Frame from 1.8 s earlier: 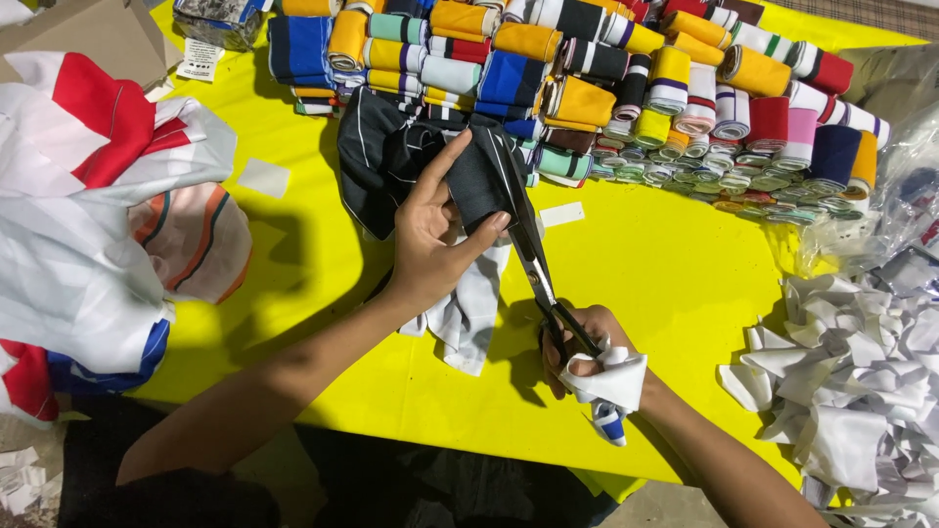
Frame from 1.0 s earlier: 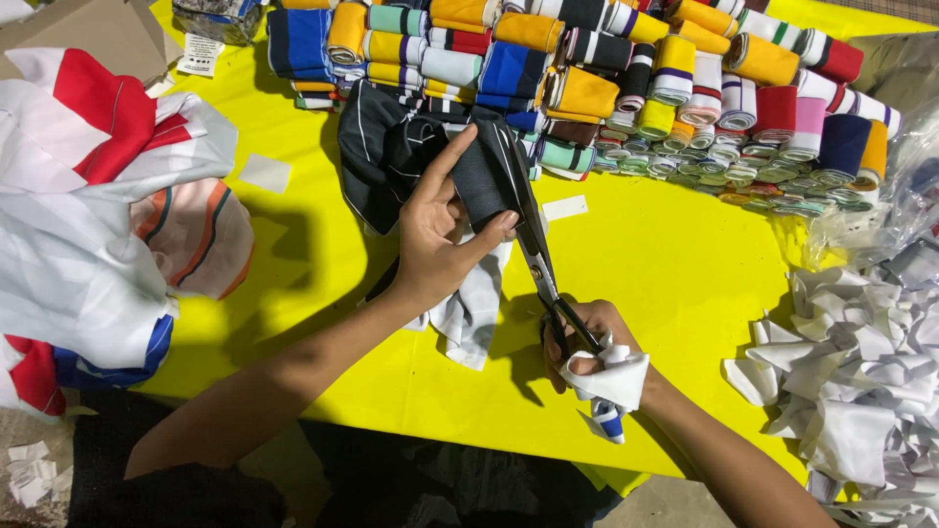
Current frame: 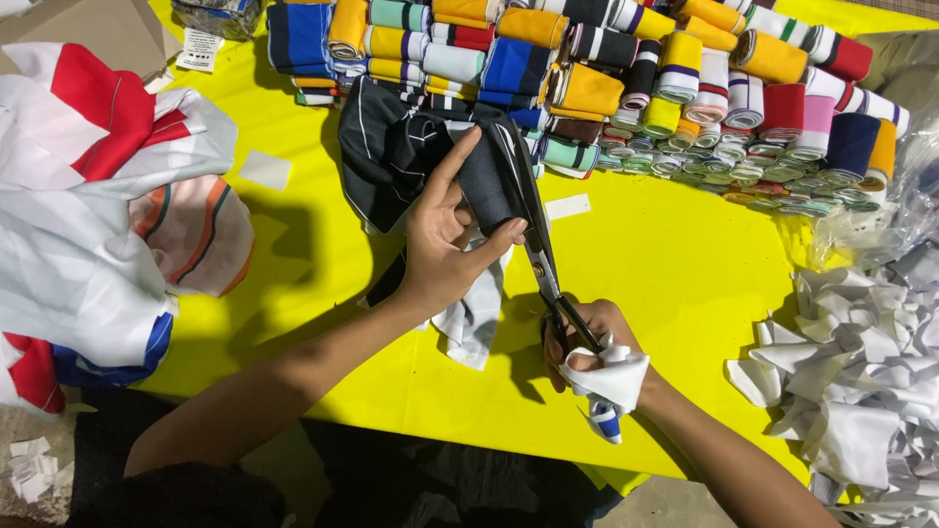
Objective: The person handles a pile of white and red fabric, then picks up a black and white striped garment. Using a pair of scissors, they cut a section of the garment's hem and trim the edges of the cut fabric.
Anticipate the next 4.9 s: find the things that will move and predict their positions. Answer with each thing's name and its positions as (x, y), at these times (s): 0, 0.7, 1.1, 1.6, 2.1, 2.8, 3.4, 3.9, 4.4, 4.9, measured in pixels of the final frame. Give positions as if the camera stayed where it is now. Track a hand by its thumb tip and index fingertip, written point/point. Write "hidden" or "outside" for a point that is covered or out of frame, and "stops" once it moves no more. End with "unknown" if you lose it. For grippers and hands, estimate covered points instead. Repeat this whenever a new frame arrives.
black garment with white stripes: (421, 161) (423, 159) (438, 158) (447, 171) (458, 178) (459, 180) (459, 180) (447, 175) (454, 181) (455, 184)
left hand: (524, 234)/(478, 134) (529, 241)/(480, 135) (488, 207)/(439, 122) (494, 197)/(468, 124) (510, 223)/(478, 127) (512, 223)/(477, 124) (515, 226)/(480, 124) (482, 183)/(458, 114) (508, 212)/(479, 116) (510, 217)/(482, 120)
right hand: (555, 373)/(544, 367) (549, 366)/(547, 365) (549, 369)/(551, 364) (552, 372)/(559, 374) (570, 374)/(555, 366) (551, 363)/(556, 364) (549, 356)/(557, 362) (550, 366)/(564, 370) (554, 380)/(557, 373) (551, 374)/(556, 371)

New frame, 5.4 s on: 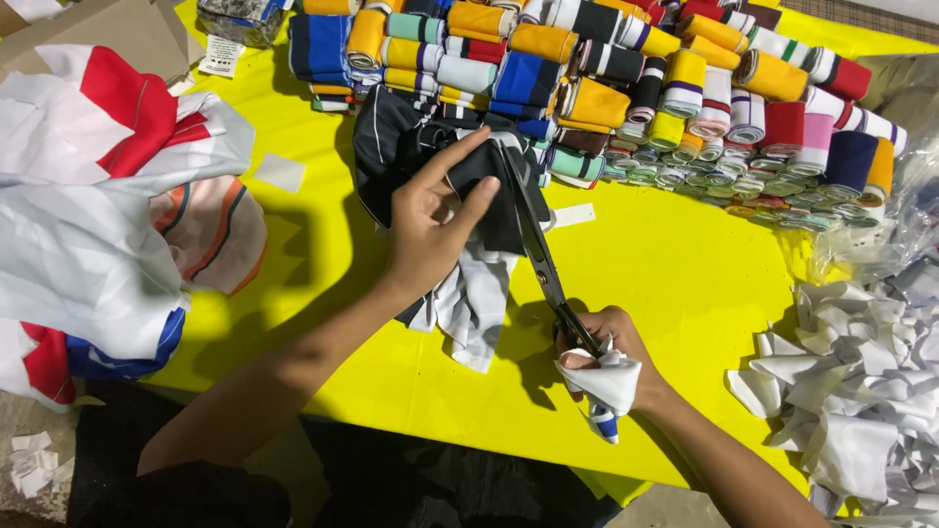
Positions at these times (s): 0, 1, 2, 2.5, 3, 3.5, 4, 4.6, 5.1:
large scissors with cloth-wrapped handle: (544, 274) (544, 276) (542, 276) (544, 275) (534, 256) (539, 266) stops
black garment with white stripes: (464, 179) (465, 188) (463, 187) (463, 178) (467, 156) (463, 161) (464, 161) (474, 167) (473, 167)
left hand: (492, 191)/(483, 135) (512, 212)/(493, 125) (512, 211)/(493, 121) (495, 180)/(481, 146) (498, 152)/(471, 93) (500, 164)/(460, 115) (497, 171)/(473, 104) (513, 191)/(484, 107) (514, 192)/(480, 102)
right hand: (555, 363)/(566, 373) (572, 386)/(572, 385) (551, 366)/(558, 372) (545, 366)/(559, 373) (556, 328)/(548, 337) (542, 357)/(541, 358) (559, 362)/(543, 361) (561, 361)/(543, 357) (544, 362)/(543, 360)

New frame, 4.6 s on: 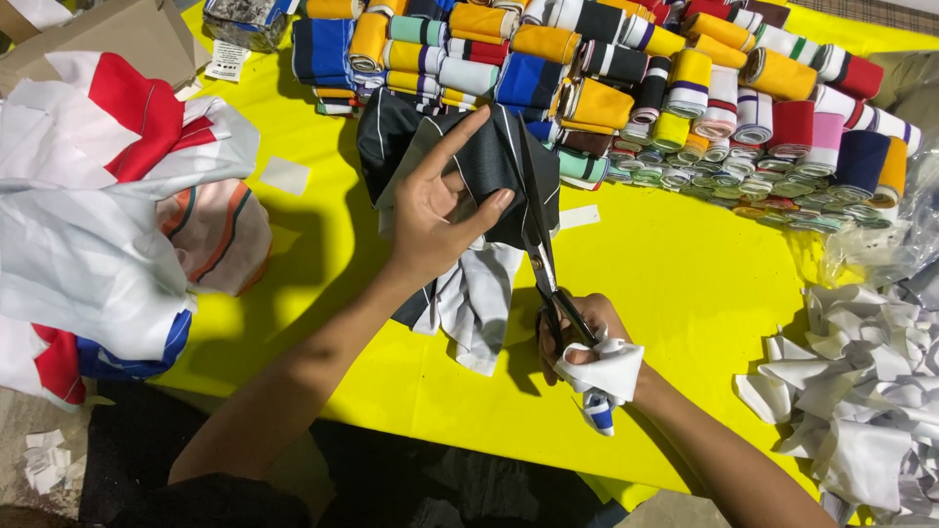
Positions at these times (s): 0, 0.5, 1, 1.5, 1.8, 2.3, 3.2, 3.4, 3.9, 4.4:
black garment with white stripes: (474, 169) (473, 168) (473, 169) (473, 168) (473, 171) (474, 169) (459, 169) (459, 176) stops
left hand: (514, 193)/(484, 109) (515, 193)/(480, 104) (521, 200)/(486, 101) (522, 203)/(487, 102) (524, 212)/(487, 104) (526, 212)/(489, 103) (492, 176)/(467, 107) (505, 197)/(483, 111) (505, 202)/(482, 108) (508, 207)/(483, 103)
right hand: (563, 363)/(545, 359) (545, 364)/(545, 362) (556, 366)/(549, 365) (535, 336)/(552, 360) (544, 369)/(553, 369) (542, 341)/(555, 354) (549, 355)/(553, 360) (560, 358)/(550, 360) (557, 358)/(549, 362) (549, 355)/(551, 360)

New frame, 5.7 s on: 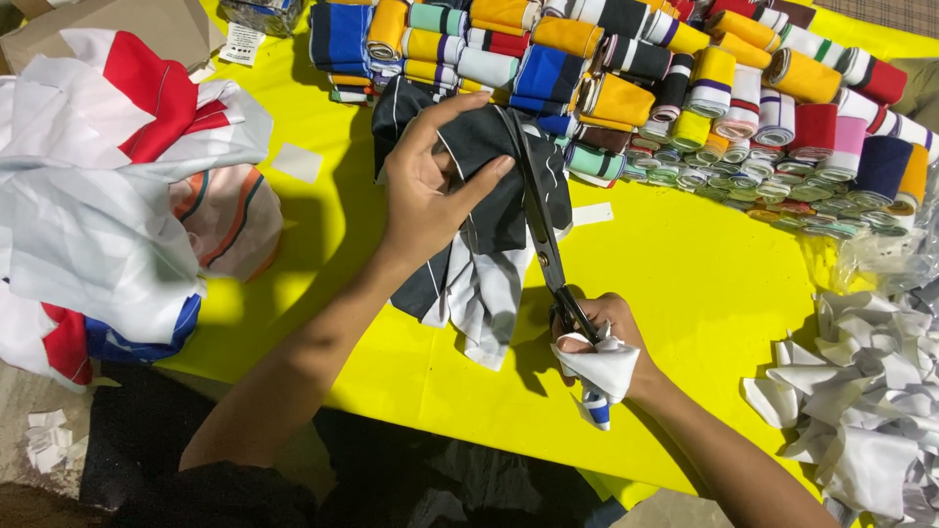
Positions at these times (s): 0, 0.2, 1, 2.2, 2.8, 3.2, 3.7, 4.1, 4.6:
large scissors with cloth-wrapped handle: (549, 261) (550, 262) (550, 260) (552, 258) (552, 257) (546, 263) (545, 266) (633, 288) (601, 285)
black garment with white stripes: (474, 158) (476, 162) (479, 171) (484, 173) (485, 174) (473, 163) (499, 180) (549, 162) (518, 187)
left hand: (504, 161)/(481, 101) (512, 173)/(491, 100) (524, 198)/(502, 99) (530, 208)/(507, 97) (528, 203)/(505, 98) (502, 161)/(485, 105) (512, 168)/(500, 106) (639, 192)/(641, 116) (553, 180)/(553, 138)
right hand: (562, 348)/(563, 352) (570, 354)/(561, 355) (568, 348)/(562, 357) (568, 350)/(562, 352) (560, 338)/(564, 346) (560, 351)/(557, 354) (546, 338)/(565, 352) (634, 384)/(616, 380) (592, 369)/(598, 386)

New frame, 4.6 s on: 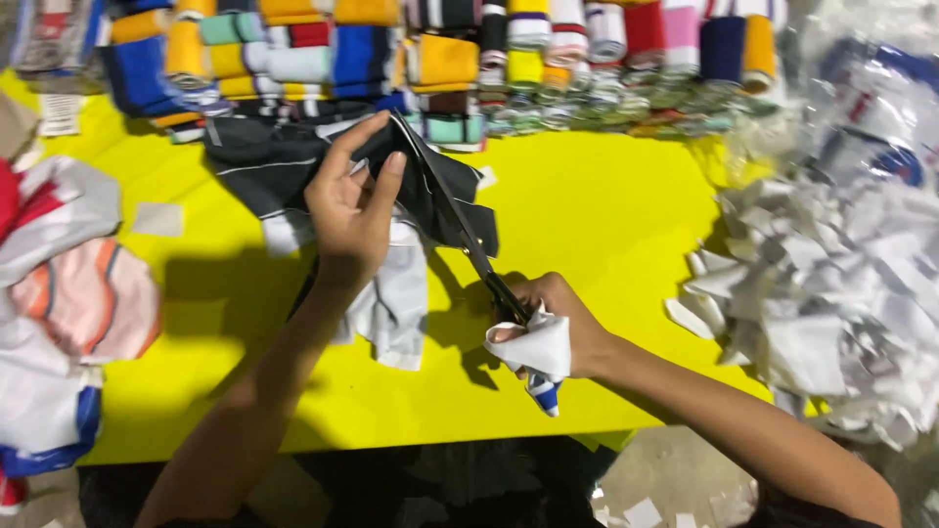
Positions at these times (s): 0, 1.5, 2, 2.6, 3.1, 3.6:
left hand: (394, 159)/(376, 115) (410, 182)/(361, 98) (421, 188)/(370, 88) (430, 195)/(372, 93) (433, 199)/(375, 92) (438, 203)/(371, 92)
right hand: (482, 337)/(499, 351) (508, 335)/(510, 337) (491, 329)/(512, 339) (505, 328)/(511, 336) (503, 325)/(513, 331) (506, 321)/(513, 330)

